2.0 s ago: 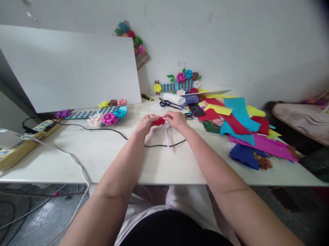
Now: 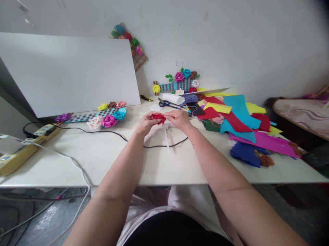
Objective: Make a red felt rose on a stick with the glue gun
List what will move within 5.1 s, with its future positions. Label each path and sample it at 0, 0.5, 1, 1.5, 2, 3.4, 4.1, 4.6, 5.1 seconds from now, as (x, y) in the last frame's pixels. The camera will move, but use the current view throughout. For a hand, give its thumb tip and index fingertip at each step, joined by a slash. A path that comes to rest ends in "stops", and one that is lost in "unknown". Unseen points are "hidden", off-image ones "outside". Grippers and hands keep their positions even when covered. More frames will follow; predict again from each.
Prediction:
white hot glue gun: (168, 125) (168, 125) (168, 125) (168, 125) (168, 123) (180, 108) (179, 108) stops
thin wooden stick: (167, 115) (174, 116) (185, 122) (193, 127) (201, 131) stops
right hand: (165, 116)/(162, 114) (171, 116)/(171, 116) (185, 119)/(185, 120) (177, 120)/(176, 117) (173, 127)/(171, 121) (176, 118)/(180, 119) (175, 118)/(180, 118) (174, 117)/(179, 118) (174, 118)/(177, 117)

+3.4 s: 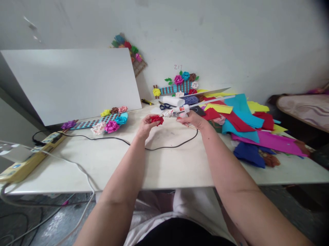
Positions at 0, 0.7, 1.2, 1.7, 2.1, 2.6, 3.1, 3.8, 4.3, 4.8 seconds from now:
white hot glue gun: (179, 112) (179, 112) (178, 112) (177, 112) (177, 113) (177, 112) (180, 109) (180, 117) (170, 126) (169, 128)
right hand: (177, 121)/(181, 121) (175, 121)/(181, 121) (175, 120)/(180, 120) (175, 121)/(178, 120) (174, 120)/(173, 116) (175, 120)/(174, 116) (176, 118)/(181, 119) (178, 121)/(178, 116) (175, 130)/(171, 122) (169, 119)/(165, 118)

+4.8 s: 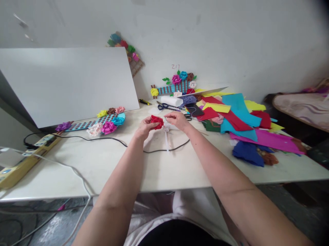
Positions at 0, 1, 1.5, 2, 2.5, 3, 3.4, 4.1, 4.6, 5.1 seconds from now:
right hand: (167, 119)/(163, 118) (164, 122)/(162, 122) (164, 122)/(163, 122) (164, 122)/(164, 121) (164, 123)/(163, 122) (165, 123)/(163, 121) (165, 123)/(162, 122) (166, 122)/(163, 121) (164, 125)/(160, 121) (164, 127)/(159, 121)

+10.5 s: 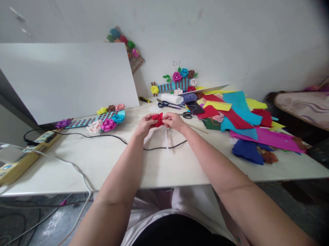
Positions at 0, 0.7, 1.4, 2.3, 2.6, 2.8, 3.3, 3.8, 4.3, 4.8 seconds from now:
red felt rose: (157, 120) (157, 120) (157, 121) (160, 123) (160, 123) stops

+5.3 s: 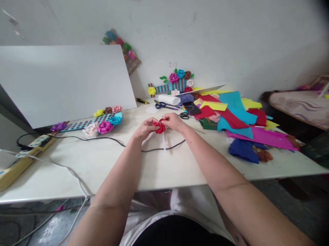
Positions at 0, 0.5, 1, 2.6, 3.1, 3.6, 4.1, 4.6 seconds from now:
thin wooden stick: (198, 130) (198, 130) (198, 130) hidden (173, 117) (163, 120) (160, 122) (157, 121)
left hand: (160, 128)/(157, 124) (155, 119)/(156, 121) (158, 122)/(156, 122) (156, 123)/(154, 123) stops

